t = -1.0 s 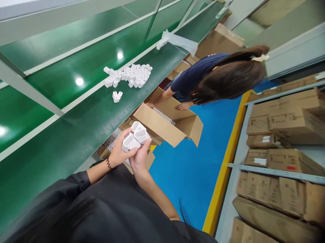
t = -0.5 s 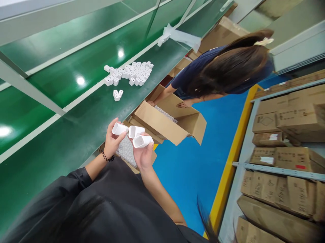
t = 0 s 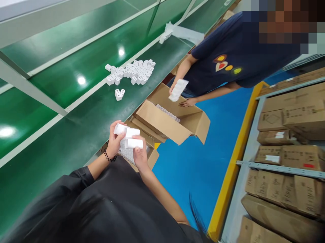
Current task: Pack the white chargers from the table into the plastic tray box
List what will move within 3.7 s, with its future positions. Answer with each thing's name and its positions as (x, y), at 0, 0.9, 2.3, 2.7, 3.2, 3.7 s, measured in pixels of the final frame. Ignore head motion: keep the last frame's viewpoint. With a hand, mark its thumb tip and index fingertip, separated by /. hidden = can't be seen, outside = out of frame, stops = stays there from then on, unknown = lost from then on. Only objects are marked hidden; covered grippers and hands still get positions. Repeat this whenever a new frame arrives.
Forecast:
bunch of four white chargers: (129, 136) (128, 140) (142, 150) (142, 151) (130, 147) (133, 151)
left hand: (124, 132)/(120, 123) (125, 138)/(124, 131) (140, 149)/(140, 138) (136, 152)/(140, 140) (129, 144)/(136, 143) (131, 145)/(137, 152)
right hand: (137, 147)/(131, 138) (141, 142)/(134, 134) (152, 159)/(145, 144) (152, 160)/(143, 143) (153, 173)/(150, 144) (148, 180)/(163, 160)

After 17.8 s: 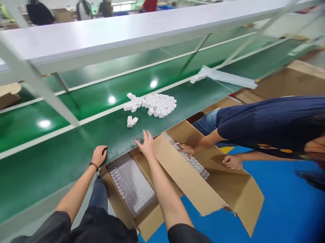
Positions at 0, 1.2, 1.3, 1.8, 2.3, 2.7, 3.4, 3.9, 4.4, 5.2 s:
small cluster of white chargers: (132, 122) (108, 132) (108, 133) (108, 133) (107, 132) (104, 131) stops
single white charger: (130, 96) (130, 96) (130, 96) (129, 94) (116, 130) (110, 131) (105, 135) stops
left hand: (105, 150)/(107, 146) (108, 134)/(106, 123) (107, 134)/(106, 123) (108, 135)/(107, 125) (108, 135)/(107, 124) (107, 133)/(104, 123) (103, 128)/(103, 123) (106, 134)/(106, 126) (101, 120)/(100, 117) (100, 120)/(100, 118)
right hand: (135, 138)/(143, 129) (117, 115)/(121, 110) (123, 105)/(127, 100) (126, 92)/(128, 89) (113, 129)/(116, 122) (112, 131)/(107, 127) (102, 136)/(105, 127) (103, 139)/(107, 132) (122, 106)/(130, 100) (119, 109)/(123, 105)

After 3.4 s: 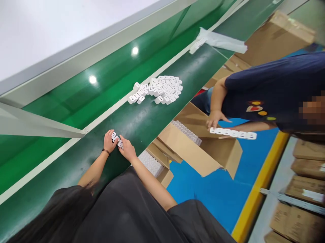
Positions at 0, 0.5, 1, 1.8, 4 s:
bunch of three white chargers: (135, 99) (135, 99) (135, 99) (131, 103) (129, 129)
left hand: (117, 138)/(114, 131) (123, 143)/(120, 134) (109, 128)/(107, 123) (108, 127)/(106, 124) (124, 142)/(120, 129)
right hand: (119, 147)/(119, 135) (121, 150)/(122, 139) (130, 105)/(137, 95) (125, 108)/(128, 102) (129, 157)/(131, 145)

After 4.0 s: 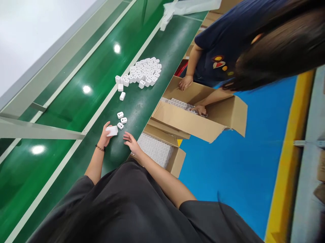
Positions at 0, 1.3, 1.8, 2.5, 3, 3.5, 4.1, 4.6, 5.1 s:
small cluster of white chargers: (112, 131) (153, 157) (150, 155) hidden hidden hidden hidden hidden hidden
bunch of three white chargers: (122, 120) (122, 120) (122, 120) (122, 120) (126, 125) (136, 144) (146, 153) (145, 160) (141, 157)
right hand: (124, 142)/(124, 132) (152, 158)/(158, 156) (146, 153)/(152, 153) (131, 124)/(127, 113) (127, 128)/(127, 119) (142, 144)/(142, 136) (159, 149)/(147, 147) (157, 154)/(141, 152) (155, 156)/(151, 148)

